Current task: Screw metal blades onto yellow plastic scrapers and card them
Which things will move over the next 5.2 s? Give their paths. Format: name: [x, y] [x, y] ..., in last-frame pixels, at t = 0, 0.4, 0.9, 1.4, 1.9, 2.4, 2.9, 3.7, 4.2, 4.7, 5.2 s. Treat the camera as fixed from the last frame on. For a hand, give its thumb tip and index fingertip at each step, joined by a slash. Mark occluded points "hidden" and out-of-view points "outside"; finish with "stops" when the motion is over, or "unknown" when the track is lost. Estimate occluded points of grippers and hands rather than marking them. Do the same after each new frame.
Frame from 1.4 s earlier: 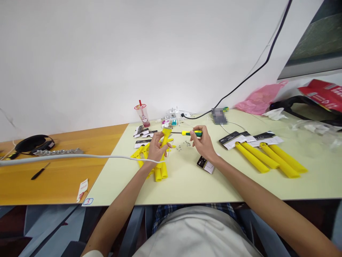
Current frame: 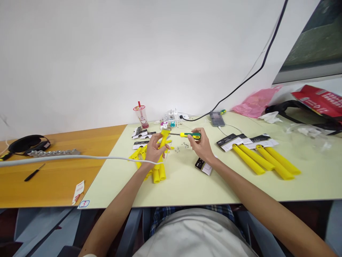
green and yellow screwdriver: [188, 135] [186, 136] [186, 136] [189, 137] [186, 136] [187, 136] [189, 135] [189, 131] [188, 135] [205, 125] [206, 126]
yellow scraper with metal blade: [163, 143] [162, 142] [163, 143] [164, 143] [162, 142] [162, 142] [158, 141] [165, 151] [166, 152] [181, 129] [182, 126]
left hand: [170, 146]/[162, 136] [169, 146]/[162, 136] [169, 146]/[161, 136] [171, 147]/[162, 137] [170, 144]/[161, 135] [168, 144]/[161, 135] [164, 142]/[157, 133] [169, 151]/[171, 138] [172, 152]/[175, 140] [143, 139]/[136, 139] [139, 141]/[133, 139]
right hand: [187, 135]/[192, 133] [185, 136]/[189, 137] [185, 136]/[189, 139] [187, 132]/[194, 142] [187, 134]/[190, 139] [188, 133]/[188, 138] [191, 131]/[189, 136] [184, 137]/[187, 140] [182, 142]/[190, 146] [196, 127]/[204, 133] [197, 126]/[204, 132]

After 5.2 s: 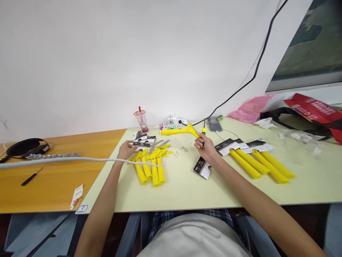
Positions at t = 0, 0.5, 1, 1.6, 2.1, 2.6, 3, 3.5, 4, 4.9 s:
green and yellow screwdriver: [204, 131] [201, 133] [194, 136] [191, 137] [187, 139] [197, 131] [209, 119] [191, 137] [188, 141] [201, 132]
yellow scraper with metal blade: [181, 131] [178, 133] [173, 141] [170, 145] [166, 148] [169, 147] [176, 139] [172, 143] [169, 149] [176, 153]
black and white packaging card: [141, 145] [142, 142] [155, 147] [153, 148] [159, 151] [180, 142] [189, 133] [173, 124] [170, 131] [185, 139]
left hand: [139, 145]/[133, 143] [135, 136]/[134, 139] [149, 143]/[148, 147] [150, 143]/[148, 147] [154, 145]/[152, 148] [173, 136]/[175, 131] [192, 139]/[188, 145] [171, 123]/[169, 140] [175, 138]/[164, 149] [186, 147]/[177, 159]
right hand: [195, 131]/[202, 137] [193, 132]/[200, 138] [185, 138]/[195, 143] [183, 140]/[194, 145] [180, 144]/[191, 148] [189, 134]/[199, 144] [197, 124]/[202, 130] [185, 139]/[189, 148] [180, 149]/[187, 151] [188, 147]/[197, 142]

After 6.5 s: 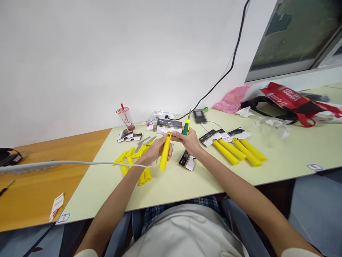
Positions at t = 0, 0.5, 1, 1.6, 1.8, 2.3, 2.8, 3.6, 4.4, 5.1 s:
green and yellow screwdriver: [187, 124] [206, 117] [184, 123] [176, 133] [176, 132] [177, 131] [176, 131] [192, 124] [202, 125] [170, 133]
yellow scraper with metal blade: [166, 146] [195, 140] [174, 148] [175, 155] [175, 157] [175, 157] [174, 157] [191, 150] [212, 152] [215, 152]
black and white packaging card: [169, 127] [187, 123] [165, 130] [159, 144] [159, 145] [160, 147] [160, 146] [176, 137] [195, 145] [197, 141]
yellow plastic scraper body: [123, 166] [123, 166] [123, 166] [123, 166] [123, 166] [123, 166] [123, 166] [123, 166] [112, 173] [142, 142]
left hand: [168, 133]/[171, 148] [149, 137]/[153, 139] [155, 131]/[159, 130] [162, 144]/[162, 143] [163, 145]/[163, 145] [162, 143]/[164, 140] [161, 143]/[163, 142] [148, 140]/[148, 141] [117, 167]/[111, 155] [144, 134]/[145, 129]
right hand: [172, 132]/[182, 130] [190, 124]/[202, 123] [171, 130]/[181, 130] [162, 144]/[173, 140] [162, 144]/[173, 139] [163, 144]/[173, 139] [163, 144]/[172, 139] [179, 135]/[188, 132] [194, 135]/[201, 130] [168, 142]/[171, 140]

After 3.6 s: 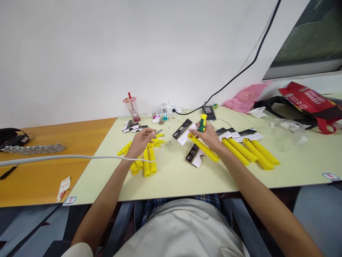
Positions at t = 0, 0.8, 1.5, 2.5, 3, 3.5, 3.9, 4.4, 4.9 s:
green and yellow screwdriver: [204, 119] [213, 121] [178, 126] [163, 120] [150, 126] [162, 104] [193, 110] [198, 117] [196, 118]
yellow scraper with metal blade: [201, 146] [221, 150] [225, 150] stops
black and white packaging card: [184, 131] [203, 141] [205, 137] stops
yellow plastic scraper body: [130, 159] [118, 162] [150, 133] [136, 137] [128, 137] [130, 135] [138, 125] [176, 145] [169, 146]
small yellow plastic clamp strip: hidden hidden hidden hidden [154, 136] [155, 115] [182, 122] [187, 128] [184, 128]
left hand: [156, 132]/[155, 133] [122, 155]/[116, 144] [152, 125]/[153, 120] [138, 126]/[138, 126] [128, 126]/[129, 126] [134, 125]/[133, 125] [141, 113]/[142, 110] [179, 136]/[183, 132] [176, 134]/[176, 133]
right hand: [189, 129]/[198, 127] [203, 130]/[210, 126] [174, 135]/[178, 134] [161, 131]/[161, 128] [157, 138]/[155, 131] [153, 116]/[161, 112] [178, 120]/[190, 119] [184, 124]/[193, 125] [182, 125]/[192, 126]

